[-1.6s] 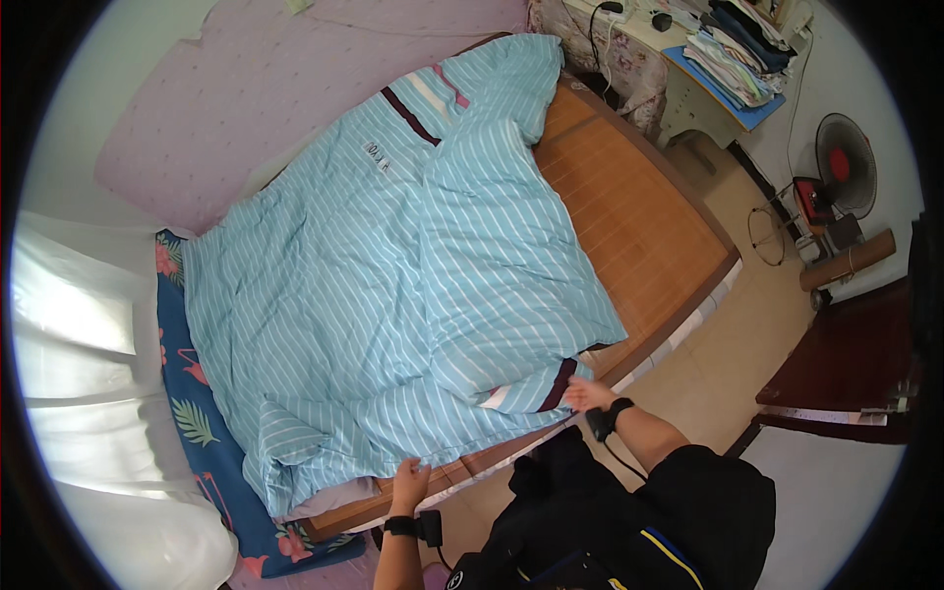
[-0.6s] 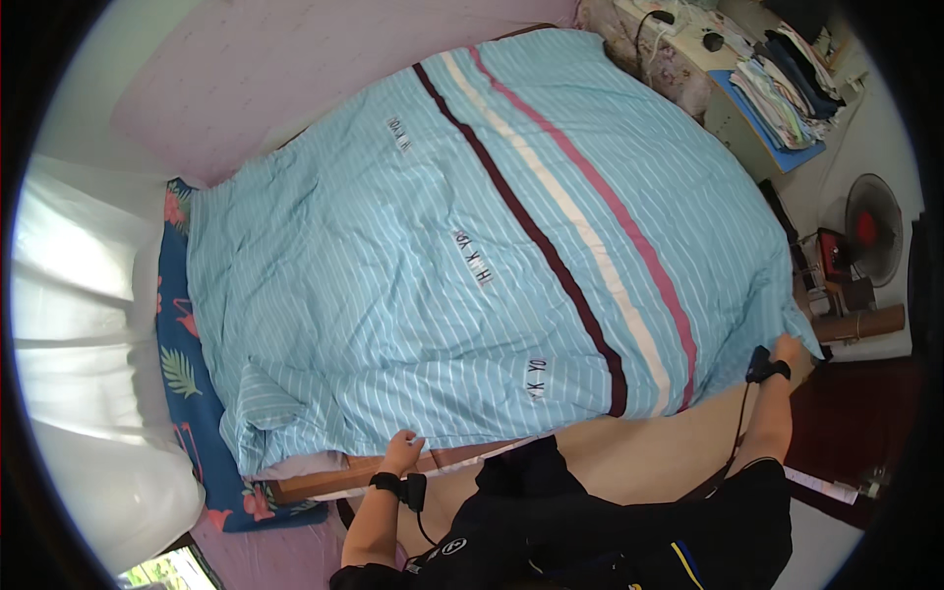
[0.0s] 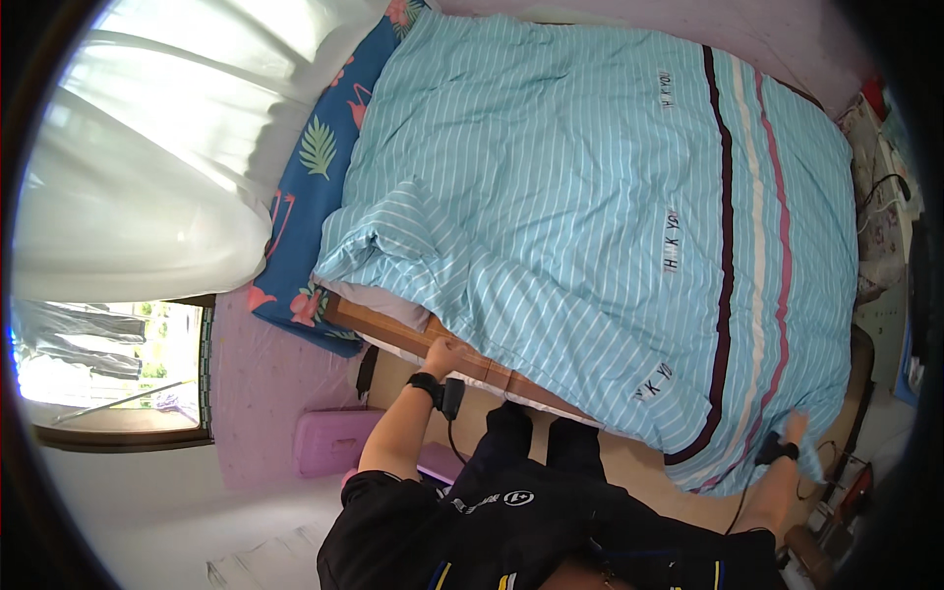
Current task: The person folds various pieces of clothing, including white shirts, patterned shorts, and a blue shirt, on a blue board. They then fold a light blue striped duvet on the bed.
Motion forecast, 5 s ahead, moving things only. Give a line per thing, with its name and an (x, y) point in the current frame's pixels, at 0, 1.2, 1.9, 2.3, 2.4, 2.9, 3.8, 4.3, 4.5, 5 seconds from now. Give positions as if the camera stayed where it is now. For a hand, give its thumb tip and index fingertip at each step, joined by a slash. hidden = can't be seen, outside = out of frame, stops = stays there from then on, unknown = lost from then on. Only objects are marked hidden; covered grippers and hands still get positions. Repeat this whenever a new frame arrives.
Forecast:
light blue striped duvet: (619, 229) (577, 230) (553, 220) (537, 268) (538, 294) (505, 493) outside (444, 368) (544, 244) (476, 5)
left hand: (465, 346)/(453, 343) (310, 296)/(342, 298) (345, 257)/(362, 257) (196, 320)/(206, 303) (171, 349)/(185, 333) (177, 416)/(188, 398) (177, 492)/(168, 480) (199, 308)/(213, 324) (294, 193)/(294, 193) (191, 5)/(203, 1)
right hand: (791, 406)/(791, 404) (638, 406)/(628, 401) (673, 450)/(673, 445) (670, 450)/(664, 438) (676, 458)/(669, 445) (781, 535)/(785, 518) unknown

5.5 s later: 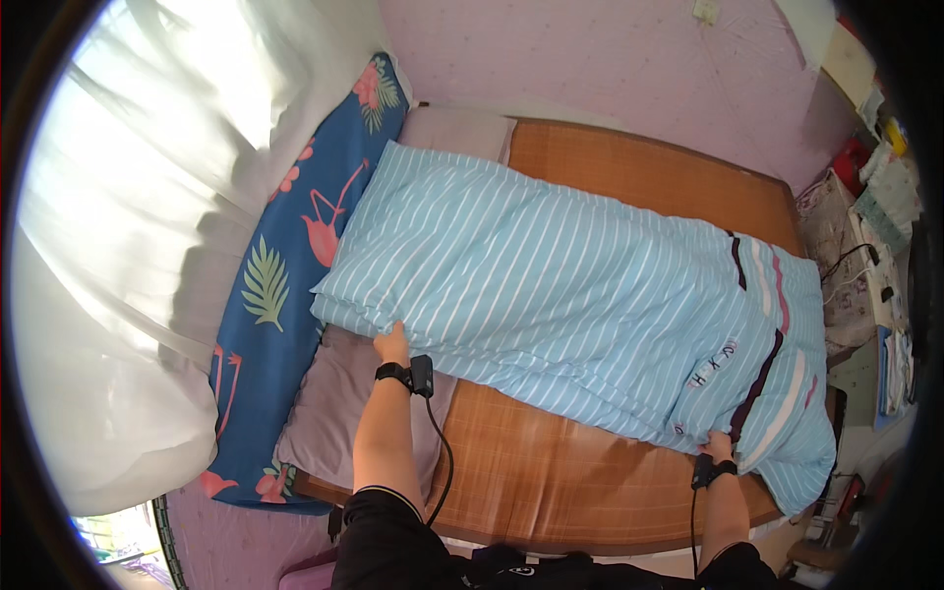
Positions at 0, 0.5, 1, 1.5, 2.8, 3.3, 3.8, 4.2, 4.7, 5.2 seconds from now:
light blue striped duvet: (590, 302) (576, 306) (598, 349) (593, 425) (513, 387) (510, 357) (509, 364) (493, 381) (516, 385) (470, 379)
left hand: (402, 320)/(396, 327) (392, 316)/(387, 326) (378, 381)/(374, 362) (400, 525)/(390, 528) (326, 340)/(319, 330) (359, 372)/(336, 364) (357, 435)/(370, 444) (325, 436)/(331, 437) (353, 462)/(371, 464) (211, 350)/(221, 342)
right hand: (699, 446)/(706, 441) (683, 426)/(671, 430) (740, 456)/(738, 461) (671, 536)/(671, 545) (745, 296)/(739, 277) (592, 338)/(592, 316) (504, 430)/(505, 398) (492, 440)/(489, 433) (494, 479)/(494, 464) (376, 436)/(366, 403)

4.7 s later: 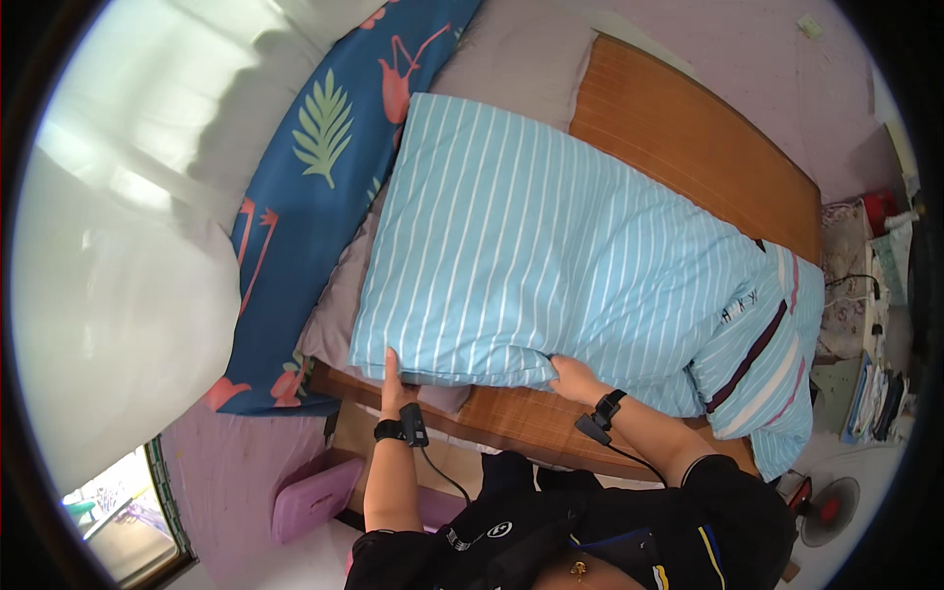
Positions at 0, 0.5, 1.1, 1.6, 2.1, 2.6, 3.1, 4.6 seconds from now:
light blue striped duvet: (590, 280) (575, 257) (620, 286) (712, 331) (753, 345) (745, 354) (767, 353) (873, 457)
left hand: (392, 351)/(407, 355) (246, 192)/(257, 185) (366, 303)/(335, 300) (670, 384)/(681, 365) (701, 428)/(693, 421) (722, 441)/(715, 434) (771, 425)/(768, 416) (845, 492)/(849, 486)
right hand: (550, 379)/(550, 363) (466, 314)/(454, 272) (665, 429)/(660, 432) (749, 418)/(750, 415) (793, 406)/(798, 395) (727, 489)/(723, 492) (755, 447)/(750, 448) unknown

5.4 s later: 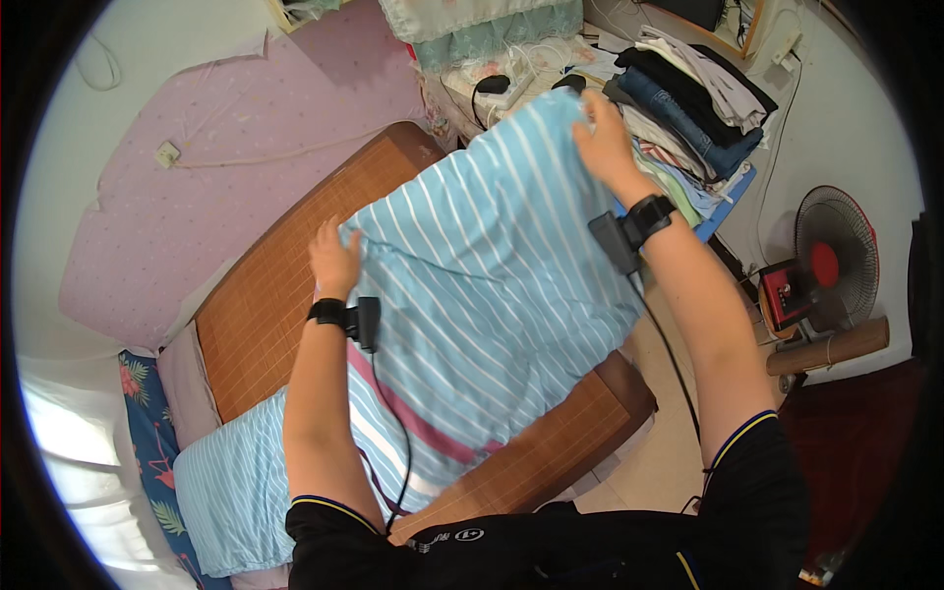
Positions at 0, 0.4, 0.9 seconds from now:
light blue striped duvet: (443, 339) (418, 360) (430, 341)
left hand: (369, 242)/(345, 225) (464, 400)/(448, 374) (456, 414)/(438, 389)
right hand: (580, 132)/(586, 109) (588, 350)/(591, 359) (556, 292)/(558, 294)

